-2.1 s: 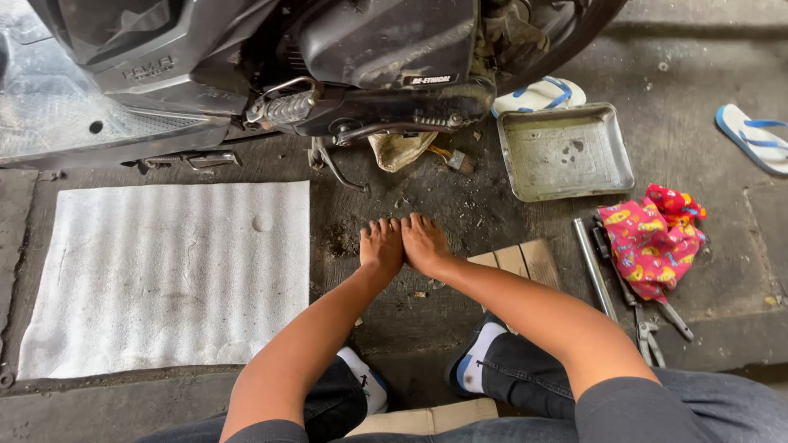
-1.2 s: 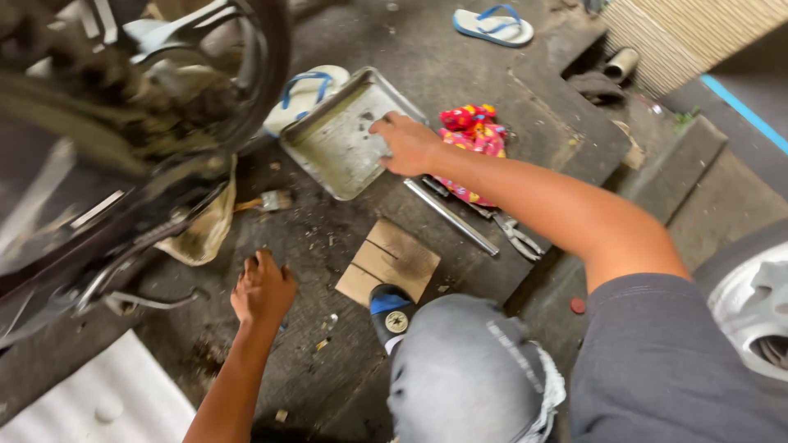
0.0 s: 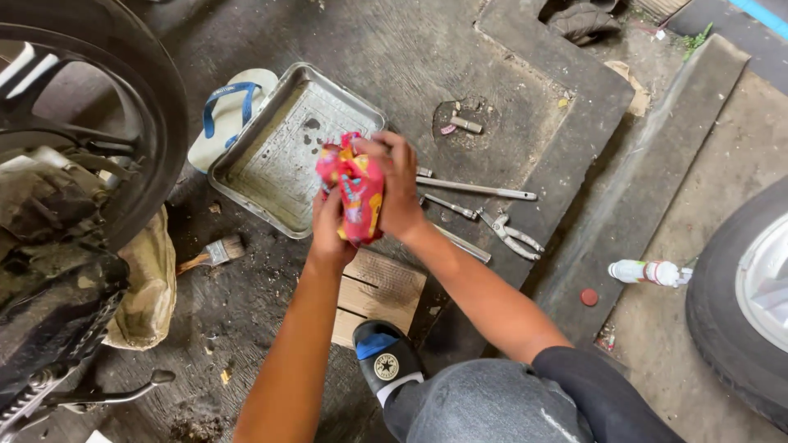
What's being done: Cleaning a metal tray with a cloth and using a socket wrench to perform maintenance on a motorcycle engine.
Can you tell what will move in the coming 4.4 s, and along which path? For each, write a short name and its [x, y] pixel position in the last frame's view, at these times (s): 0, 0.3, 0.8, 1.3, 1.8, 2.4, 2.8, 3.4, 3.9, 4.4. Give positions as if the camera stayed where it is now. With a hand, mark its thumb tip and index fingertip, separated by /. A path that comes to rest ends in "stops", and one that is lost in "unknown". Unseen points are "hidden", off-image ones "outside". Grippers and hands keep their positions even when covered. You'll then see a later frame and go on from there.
metal tray: [293, 150] [293, 150] [293, 150] [293, 150] [293, 150] [293, 150] [293, 150] [293, 150] [310, 141] [299, 213]
red patterned cloth: [350, 191] [317, 213] [376, 189] [329, 180] [313, 190] [290, 217] [289, 222] [395, 206] [411, 206] [417, 181]
red patterned cloth: hidden hidden [416, 134] [479, 147] [473, 138] [478, 97] [520, 75] [543, 128] stops
left hand: [346, 182]/[349, 174] [322, 177]/[334, 174] [377, 186]/[366, 173] [318, 179]/[307, 171] [285, 190]/[286, 186] [275, 204]/[272, 198] [275, 206]/[261, 190] [376, 190]/[392, 190] [327, 200]/[321, 207] [317, 281]/[309, 277]
right hand: [349, 177]/[355, 141] [321, 265]/[327, 195] [428, 140]/[425, 153] [577, 92]/[562, 88] [571, 81]/[542, 57] [506, 93]/[504, 86] [549, 77]/[546, 57] [398, 211]/[397, 187] [427, 204]/[426, 188] [429, 185]/[433, 163]

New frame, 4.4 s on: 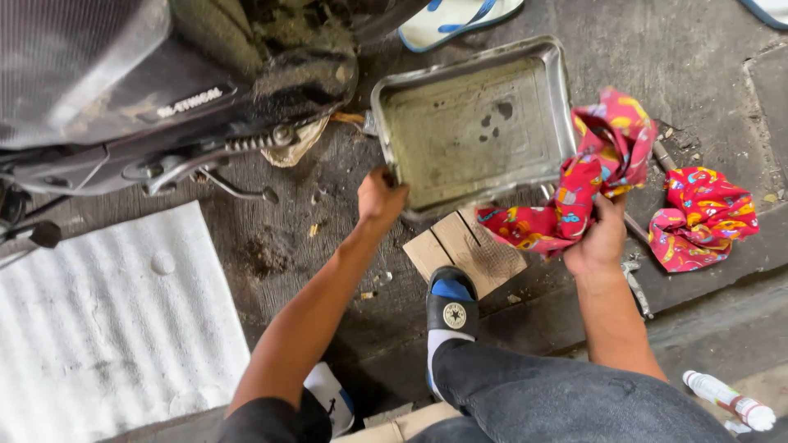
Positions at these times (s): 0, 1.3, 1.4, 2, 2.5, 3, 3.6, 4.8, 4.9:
metal tray: [474, 128] [406, 199] [408, 198] [412, 196] [397, 194] [400, 197] [414, 199] [397, 188] [399, 186]
red patterned cloth: [584, 178] [415, 208] [404, 213] [416, 216] [412, 221] [424, 232] [422, 195] [574, 129] [523, 116]
left hand: [404, 192]/[396, 182] [377, 235]/[370, 222] [377, 237]/[373, 225] [375, 232]/[368, 222] [374, 232]/[369, 224] [376, 229]/[369, 233] [375, 232]/[367, 232] [369, 225]/[365, 232] [373, 222]/[368, 228]
right hand: [591, 189]/[609, 173] [419, 185]/[423, 175] [400, 191]/[396, 174] [401, 196]/[396, 188] [401, 201]/[403, 194] [419, 253]/[419, 247] [418, 214]/[410, 192] [562, 122]/[570, 100] [513, 110]/[525, 92]

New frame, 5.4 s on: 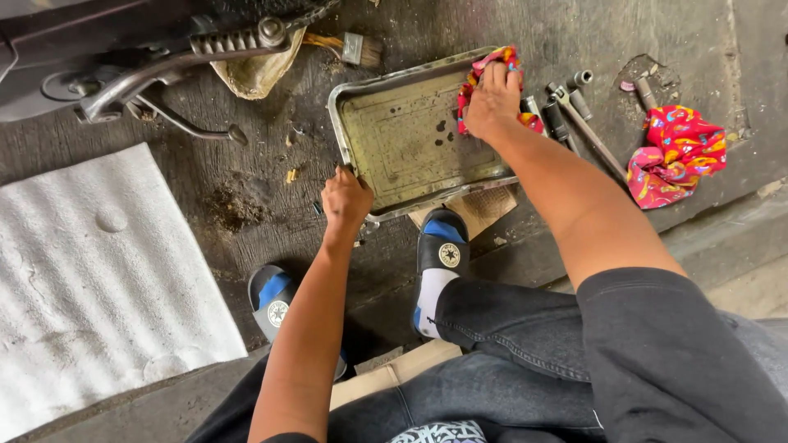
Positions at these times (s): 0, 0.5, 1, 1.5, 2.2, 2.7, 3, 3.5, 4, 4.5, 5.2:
metal tray: [426, 134] [432, 149] [443, 153] [440, 152] [432, 136] [435, 142] [439, 142] [441, 142] [446, 134] stops
red patterned cloth: [488, 89] [478, 122] [414, 194] [413, 203] [428, 185] [393, 184] [380, 128] [386, 132] [385, 152] [381, 132] [388, 145]
left hand: [356, 183]/[350, 186] [359, 187]/[355, 186] [370, 187]/[359, 187] [369, 186]/[359, 185] [370, 182]/[360, 183] [371, 186]/[361, 185] [367, 183]/[361, 185] [366, 172]/[358, 187] [373, 184]/[362, 174] [373, 174]/[364, 173] [374, 176]/[363, 176]
right hand: [478, 102]/[496, 97] [447, 137]/[458, 111] [414, 212]/[409, 215] [399, 228]/[403, 226] [411, 208]/[419, 207] [384, 190]/[373, 184] [370, 144]/[375, 132] [378, 133]/[364, 120] [390, 129]/[392, 125] [387, 152]/[385, 133] [398, 159]/[392, 145]

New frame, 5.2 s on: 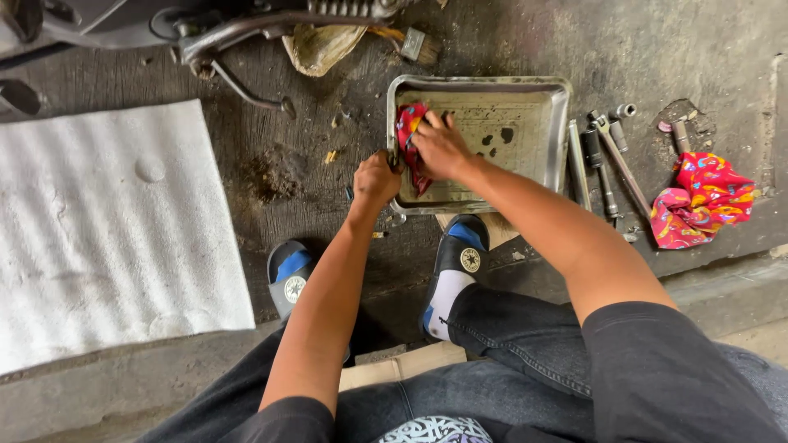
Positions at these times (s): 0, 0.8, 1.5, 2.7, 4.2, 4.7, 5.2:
metal tray: [479, 144] [470, 141] [464, 143] [619, 131] [491, 107] [510, 78] [530, 96]
red patterned cloth: [415, 141] [526, 117] [413, 183] [739, 83] [518, 124] [430, 129] [461, 81]
left hand: [397, 170]/[385, 167] [393, 165]/[384, 168] [390, 164]/[376, 165] [455, 106]/[465, 99] [392, 103]/[398, 77] [414, 94]/[419, 66] [429, 100]/[435, 92]
right hand: [423, 157]/[419, 142] [526, 135]/[536, 131] [423, 196]/[405, 180] [724, 140]/[717, 115] [527, 119]/[557, 110] [429, 145]/[420, 111] [458, 86]/[441, 77]

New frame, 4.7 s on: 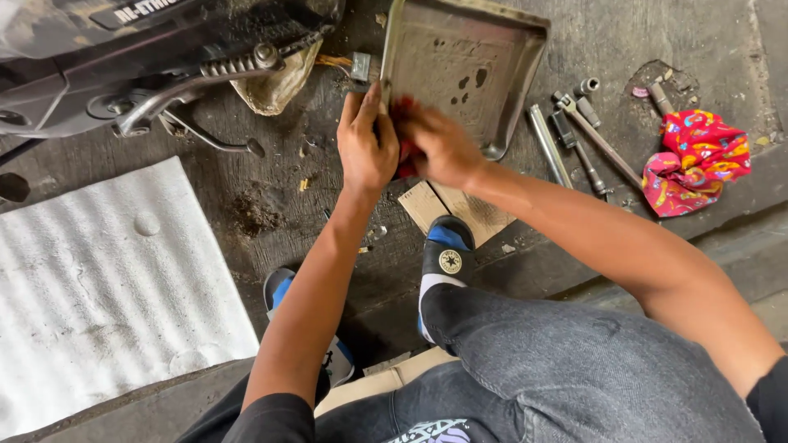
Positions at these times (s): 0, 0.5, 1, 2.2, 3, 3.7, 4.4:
metal tray: [462, 76] [482, 88] [481, 85] [517, 66] [538, 51] [568, 43] [578, 24]
red patterned cloth: [406, 138] [418, 89] [422, 127] [493, 125] [503, 150] [465, 131] [543, 68]
left hand: [379, 109]/[378, 84] [392, 111]/[397, 103] [394, 111]/[396, 87] [439, 130]/[453, 121] [456, 110]/[475, 81] [493, 78]/[523, 42] [498, 63]/[523, 31]
right hand: [409, 153]/[392, 124] [419, 94]/[397, 89] [431, 140]/[415, 123] [509, 104]/[510, 95] [506, 130]/[510, 114] [479, 119]/[478, 114] [522, 74]/[547, 44]

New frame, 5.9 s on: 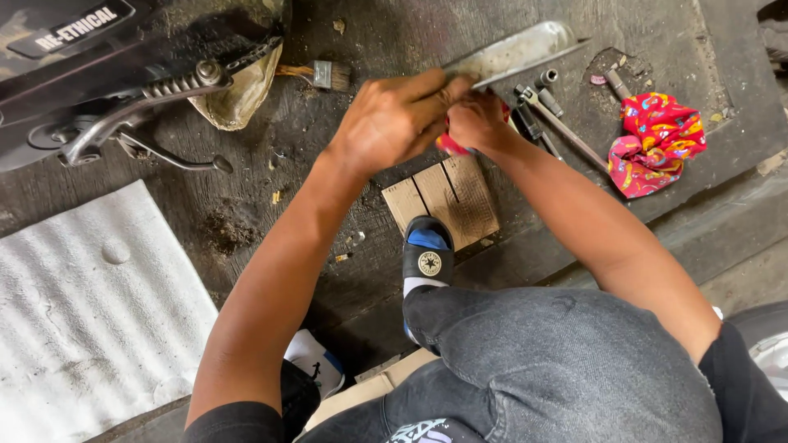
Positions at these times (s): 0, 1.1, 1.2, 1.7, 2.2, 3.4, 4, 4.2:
metal tray: [511, 57] [401, 110] [388, 121] [383, 126] [389, 111] stops
red patterned cloth: [458, 135] [515, 99] [501, 105] [482, 123] [460, 157] [423, 134] [467, 137] [457, 139]
small paintbrush: [318, 74] [318, 74] [318, 74] [318, 74] [325, 81] [421, 106] [469, 100] [457, 97]
left hand: [444, 107]/[463, 72] [351, 139]/[336, 116] [342, 151]/[325, 133] [337, 166]/[326, 164] [323, 89]/[325, 77] [430, 180]/[417, 159] [227, 100]/[224, 99] [262, 117]/[251, 118]
right hand: [450, 113]/[456, 107] [516, 85]/[512, 92] [502, 88]/[500, 96] [484, 114]/[480, 120] [471, 160]/[469, 144] [441, 138]/[436, 132] [485, 129]/[483, 121] [476, 132]/[472, 126]

